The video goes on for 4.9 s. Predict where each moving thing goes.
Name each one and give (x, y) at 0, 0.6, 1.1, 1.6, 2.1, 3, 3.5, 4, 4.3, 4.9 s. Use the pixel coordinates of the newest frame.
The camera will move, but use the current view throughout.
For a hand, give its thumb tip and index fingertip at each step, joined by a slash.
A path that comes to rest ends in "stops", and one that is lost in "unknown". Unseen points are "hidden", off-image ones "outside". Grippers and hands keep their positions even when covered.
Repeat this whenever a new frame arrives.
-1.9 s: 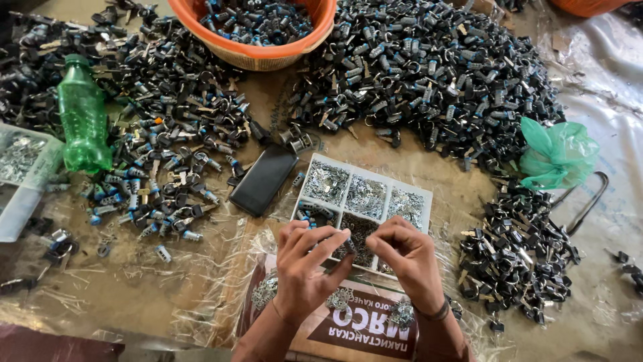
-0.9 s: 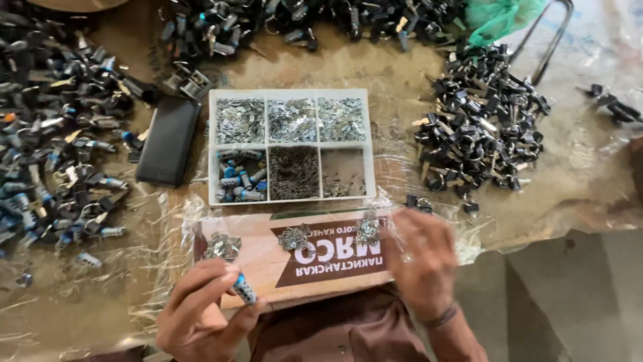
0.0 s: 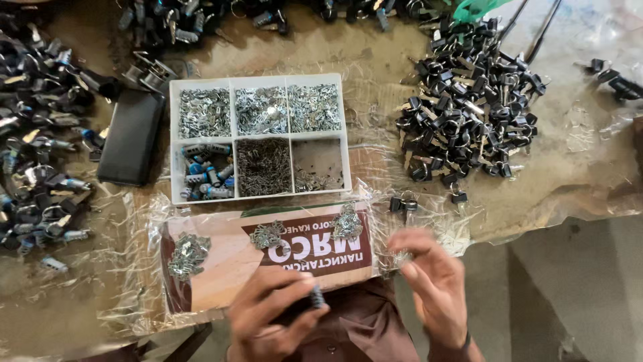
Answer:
blue-capped metal lock cylinder: (316, 297) (224, 296) (268, 298) (309, 306) (323, 308) (319, 304) (331, 315) (331, 316) (330, 312) (332, 310)
left hand: (326, 310)/(311, 282) (241, 301)/(208, 286) (279, 307)/(255, 288) (315, 318)/(302, 293) (326, 322)/(315, 296) (321, 318)/(312, 290) (334, 336)/(327, 298) (332, 335)/(326, 302) (333, 330)/(321, 298) (337, 326)/(328, 299)
right hand: (400, 267)/(393, 248) (300, 284)/(303, 246) (323, 291)/(330, 257) (346, 295)/(344, 286) (336, 302)/(336, 296) (337, 285)/(349, 242) (349, 331)/(348, 325) (348, 335)/(347, 325) (372, 313)/(372, 305) (349, 307)/(349, 300)

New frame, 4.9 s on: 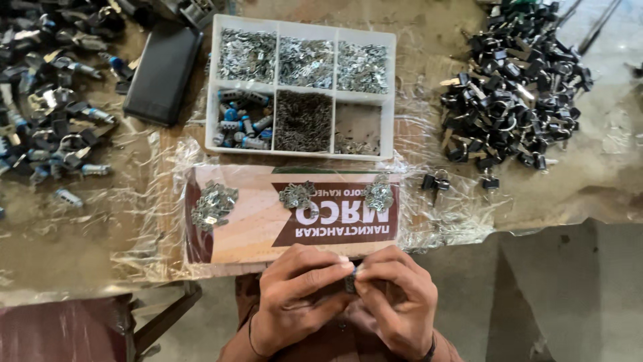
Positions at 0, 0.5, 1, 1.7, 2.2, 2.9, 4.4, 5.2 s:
blue-capped metal lock cylinder: (351, 280) (295, 268) (316, 271) (339, 277) (343, 276) (216, 274) (327, 269) (338, 266)
left hand: (351, 296)/(350, 268) (303, 284)/(288, 256) (320, 288)/(310, 258) (339, 294)/(335, 262) (341, 291)/(340, 261) (231, 284)/(198, 265) (332, 286)/(320, 254) (339, 284)/(332, 257)
right hand: (363, 281)/(364, 274) (328, 250)/(333, 221) (347, 275)/(353, 270) (350, 284)/(358, 278) (362, 280)/(356, 268) (267, 260)/(263, 219) (342, 269)/(351, 268) (347, 268)/(352, 255)

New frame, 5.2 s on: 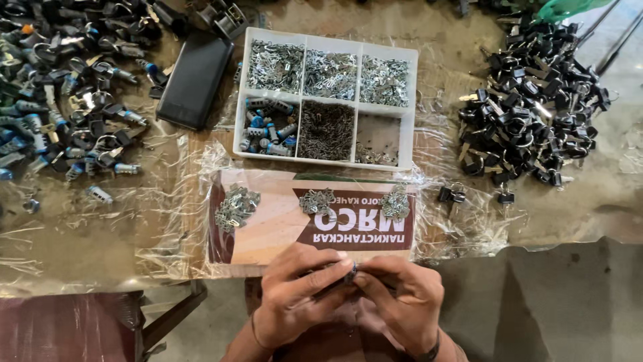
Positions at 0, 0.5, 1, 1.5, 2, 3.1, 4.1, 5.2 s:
blue-capped metal lock cylinder: (352, 273) (334, 268) (347, 275) (344, 274) (355, 278) (314, 264) (350, 264) (353, 260)
left hand: (351, 290)/(347, 263) (337, 283)/(329, 254) (348, 291)/(344, 261) (347, 291)/(343, 260) (355, 297)/(352, 264) (319, 280)/(305, 253) (351, 281)/(343, 248) (354, 277)/(348, 249)
right hand: (359, 275)/(365, 263) (358, 262)/(383, 224) (366, 259)/(372, 254) (366, 264)/(376, 242) (376, 285)/(390, 281) (331, 265)/(340, 225) (377, 272)/(380, 263) (370, 263)/(369, 253)

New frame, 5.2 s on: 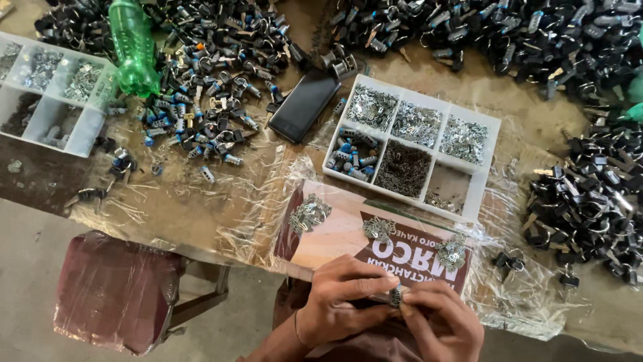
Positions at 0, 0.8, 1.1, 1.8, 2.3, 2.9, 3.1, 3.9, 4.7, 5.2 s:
blue-capped metal lock cylinder: (396, 296) (380, 282) (390, 284) (392, 294) (386, 290) (397, 253) (391, 263) (375, 281) (367, 275) (372, 287)
black-headed keys on a ring: (508, 262) (500, 263) (484, 310) (437, 302) (409, 295) (417, 263) (414, 273) (395, 285) (406, 258) (414, 260)
left hand: (392, 313)/(394, 283) (370, 288)/(379, 271) (382, 289)/(389, 275) (387, 299)/(397, 286) (384, 297)/(383, 277) (391, 273)/(390, 244) (389, 269)/(388, 252) (362, 284)/(369, 276) (367, 280)/(367, 264) (371, 293)/(375, 271)
right hand: (406, 308)/(408, 297) (491, 277)/(506, 257) (473, 311)/(480, 295) (423, 306)/(425, 290) (403, 300)/(398, 285) (414, 257)/(412, 249) (409, 265)/(407, 260) (388, 294)/(393, 284) (407, 264)/(415, 260) (387, 294)/(388, 279)

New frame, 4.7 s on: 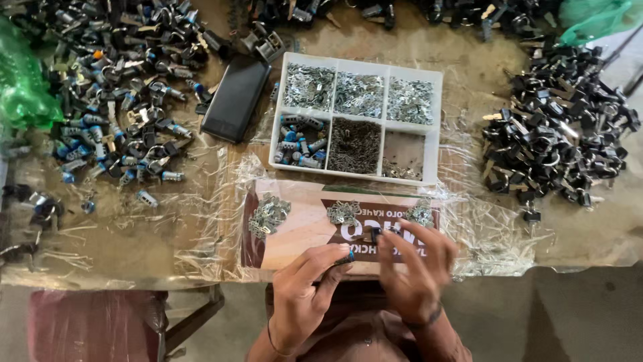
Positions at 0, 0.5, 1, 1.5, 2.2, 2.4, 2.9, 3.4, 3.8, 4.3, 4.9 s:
blue-capped metal lock cylinder: (345, 258) (352, 269) (329, 258) (328, 256) (355, 270) (359, 274) (367, 276) (351, 268) (349, 264) (351, 271) (361, 276)
black-headed keys on a ring: (377, 234) (385, 235) (385, 235) (385, 235) (385, 235) (385, 235) (385, 235) (385, 235) (395, 259) (390, 266) (377, 278)
left hand: (346, 263)/(342, 249) (354, 274)/(352, 252) (332, 263)/(322, 243) (330, 263)/(319, 242) (356, 279)/(348, 259) (353, 281)/(350, 266) (357, 282)/(356, 270) (349, 276)/(348, 256) (349, 270)/(348, 255) (356, 280)/(353, 264) (356, 283)/(353, 268)
right hand: (382, 237)/(389, 232) (368, 272)/(365, 258) (366, 262)/(370, 255) (341, 272)/(367, 225) (373, 285)/(382, 278) (369, 281)/(375, 277) (377, 281)/(378, 280) (388, 258)/(401, 240) (390, 266)/(395, 253) (394, 270)/(394, 254) (379, 277)/(375, 264)

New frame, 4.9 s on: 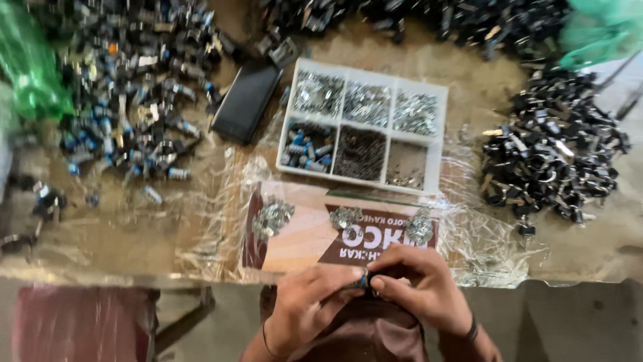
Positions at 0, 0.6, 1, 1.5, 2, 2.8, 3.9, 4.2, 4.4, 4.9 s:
black-headed keys on a ring: hidden hidden hidden (483, 196) (465, 194) (475, 194) (482, 181) stops
blue-capped metal lock cylinder: hidden hidden hidden hidden hidden hidden (366, 209) (366, 214) (369, 210) (339, 169)
left hand: (354, 288)/(352, 273) (315, 257)/(305, 245) (310, 249)/(301, 237) (315, 237)/(307, 222) (352, 230)/(347, 212) (306, 153)/(301, 141) (370, 228)/(372, 201) (362, 215)/(359, 196) (365, 219)/(363, 194) (342, 182)/(338, 153)
right hand: (376, 284)/(372, 271) (369, 263)/(369, 257) (391, 262)/(399, 250) (461, 189)/(483, 189) (457, 202)/(470, 196) (464, 207)/(470, 192) (372, 220)/(371, 203) (373, 230)/(370, 213) (372, 227)/(379, 212) (362, 164)/(368, 152)

